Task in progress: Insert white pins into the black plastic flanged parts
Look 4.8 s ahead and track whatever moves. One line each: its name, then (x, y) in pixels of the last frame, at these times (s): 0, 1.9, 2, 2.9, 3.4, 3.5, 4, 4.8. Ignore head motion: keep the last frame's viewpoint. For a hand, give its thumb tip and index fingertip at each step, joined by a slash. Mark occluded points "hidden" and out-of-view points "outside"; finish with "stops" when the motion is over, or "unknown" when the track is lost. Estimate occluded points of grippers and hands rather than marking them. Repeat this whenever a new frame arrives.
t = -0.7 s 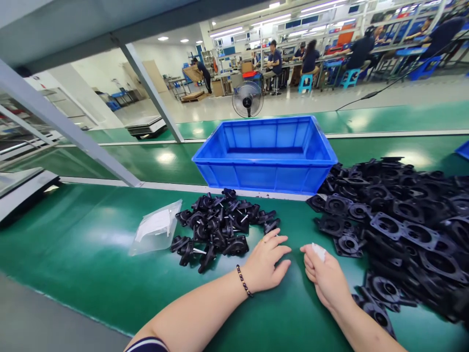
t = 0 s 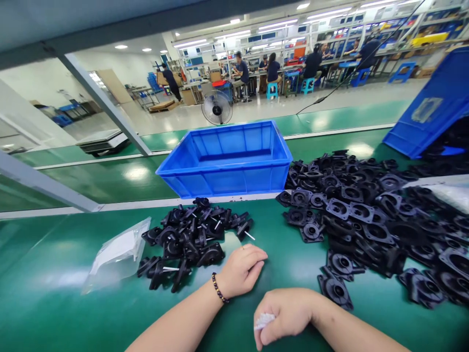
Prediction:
bunch of white pins: (265, 321) hidden (341, 310) (284, 237) (281, 246) (280, 246) (281, 249) (287, 243)
black plastic flanged part: (335, 290) (284, 286) (275, 276) (258, 251) stops
left hand: (260, 264)/(269, 258) (293, 292)/(281, 271) (283, 283)/(271, 264) (253, 242)/(257, 245) (255, 238)/(260, 244) (255, 237)/(259, 245) (252, 240)/(256, 245) (254, 246)/(255, 244)

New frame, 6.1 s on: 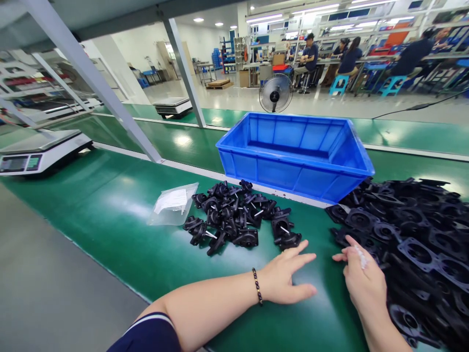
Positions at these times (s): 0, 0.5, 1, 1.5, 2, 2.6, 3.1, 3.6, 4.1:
bunch of white pins: (361, 256) (342, 260) (345, 275) (346, 267) (331, 280) (332, 270) (331, 272) (328, 277) (328, 278)
black plastic flanged part: (289, 241) (275, 235) stops
black plastic flanged part: (344, 238) (318, 245) (309, 257) (313, 254) (307, 273) (303, 257) (303, 259) stops
left hand: (317, 298)/(314, 255) (307, 273)/(305, 243) (300, 258)/(296, 235) (302, 254)/(304, 250) (303, 250)/(311, 277) (301, 251)/(298, 251) (303, 252)/(299, 251) (305, 252)/(300, 251) (308, 254)/(301, 253)
right hand: (347, 247)/(342, 245) (330, 252)/(323, 250) (329, 264)/(322, 266) (329, 256)/(321, 254) (316, 272)/(304, 272) (316, 262)/(319, 269) (314, 263)/(317, 274) (313, 268)/(316, 277) (312, 269)/(315, 278)

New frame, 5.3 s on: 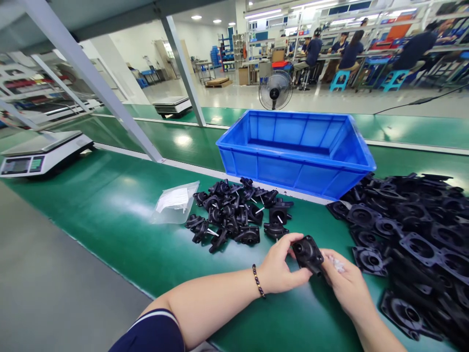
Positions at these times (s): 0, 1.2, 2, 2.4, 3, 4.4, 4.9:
bunch of white pins: (336, 264) (350, 255) (353, 257) (400, 262) (345, 257) (330, 266) (326, 269)
black plastic flanged part: (308, 254) (304, 238) (295, 223) stops
black plastic flanged part: (370, 260) (370, 260) (370, 260) (364, 259) (311, 261) (306, 253) (306, 251)
left hand: (311, 273)/(303, 238) (300, 268)/(315, 246) (312, 269)/(294, 224) (306, 260)/(288, 224) (306, 267)/(313, 255) (303, 244)/(299, 247) (306, 248)/(300, 248)
right hand: (318, 258)/(314, 257) (334, 244)/(327, 242) (339, 246)/(333, 245) (384, 248)/(376, 243) (331, 247)/(326, 239) (313, 260)/(313, 268) (314, 263)/(313, 266)

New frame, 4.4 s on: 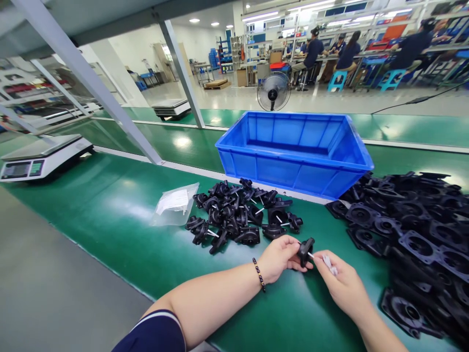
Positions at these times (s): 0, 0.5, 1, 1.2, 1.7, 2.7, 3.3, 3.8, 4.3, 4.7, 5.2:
bunch of white pins: (330, 265) (325, 268) (325, 270) (325, 269) (346, 262) (351, 257) (379, 257) (360, 249) (343, 256) (348, 250) (345, 251)
black plastic flanged part: (306, 252) (306, 251) (309, 253) (309, 252) (303, 250) (307, 252) (304, 243) (292, 229) hidden hidden hidden
black plastic flanged part: (364, 240) (364, 240) (364, 240) (364, 240) (364, 240) (364, 240) (361, 235) (346, 239) (305, 255) (304, 266) (309, 261)
left hand: (302, 244)/(299, 247) (305, 248)/(300, 248) (309, 252)/(302, 250) (308, 252)/(303, 249) (307, 268)/(300, 237) (307, 265)/(308, 241) (324, 307)/(324, 255) (307, 261)/(304, 237) (306, 268)/(306, 246) (306, 270)/(304, 258) (310, 253)/(304, 254)
right hand: (313, 260)/(313, 267) (313, 263)/(313, 266) (314, 265)/(315, 269) (313, 265)/(314, 268) (329, 253)/(326, 254) (336, 245)/(328, 246) (364, 245)/(353, 243) (349, 244)/(341, 245) (329, 249)/(321, 253) (335, 243)/(329, 238) (329, 245)/(332, 253)

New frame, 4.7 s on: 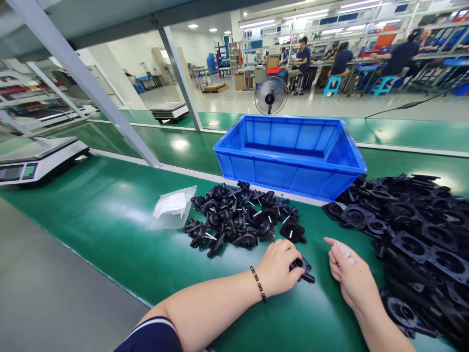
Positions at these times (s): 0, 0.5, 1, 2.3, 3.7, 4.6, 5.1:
bunch of white pins: (344, 251) (341, 253) (329, 262) (325, 262) (350, 250) (339, 250) (336, 249)
black plastic flanged part: (301, 268) (305, 262) (303, 251) (303, 254) (297, 265) (292, 255) (295, 262)
left hand: (303, 272)/(301, 260) (306, 255)/(301, 256) (301, 247)/(297, 250) (304, 251)/(294, 253) (295, 269)/(298, 261) (298, 257)/(299, 250) (299, 264)/(301, 257)
right hand: (331, 244)/(326, 240) (325, 247)/(329, 254) (313, 258)/(316, 262) (310, 256)/(311, 265) (341, 239)/(329, 245) (331, 241)/(321, 247) (329, 241)/(318, 247)

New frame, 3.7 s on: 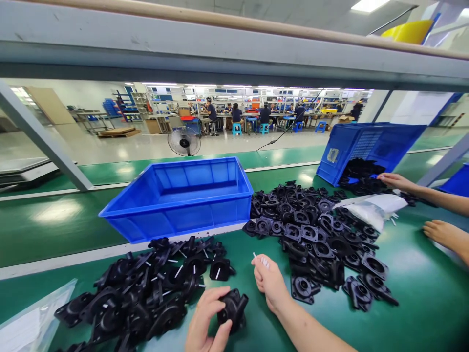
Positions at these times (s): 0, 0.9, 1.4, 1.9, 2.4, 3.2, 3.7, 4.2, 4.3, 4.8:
bunch of white pins: (264, 261) (258, 267) (256, 266) (257, 267) (260, 268) (267, 258) (263, 226) (273, 261) (264, 268) (260, 275)
black plastic flanged part: (232, 309) (233, 297) (237, 304) (208, 304) stops
black plastic flanged part: hidden hidden hidden hidden hidden (258, 232) (259, 234) (262, 294) (260, 293) (251, 308)
left hand: (222, 319)/(222, 307) (230, 299)/(231, 289) (232, 307)/(232, 296) outside/(245, 320) (244, 329)/(243, 289) (244, 320)/(249, 306) (244, 318)/(249, 302) (244, 320)/(244, 290) (246, 325)/(245, 291) (250, 328)/(248, 315)
right hand: (253, 257)/(253, 266) (248, 263)/(249, 271) (247, 264)/(247, 272) (248, 265)/(248, 272) (248, 265)/(249, 269) (257, 253)/(255, 256) (261, 228)/(262, 231) (265, 262)/(268, 267) (258, 270)/(262, 276) (250, 277)/(255, 285)

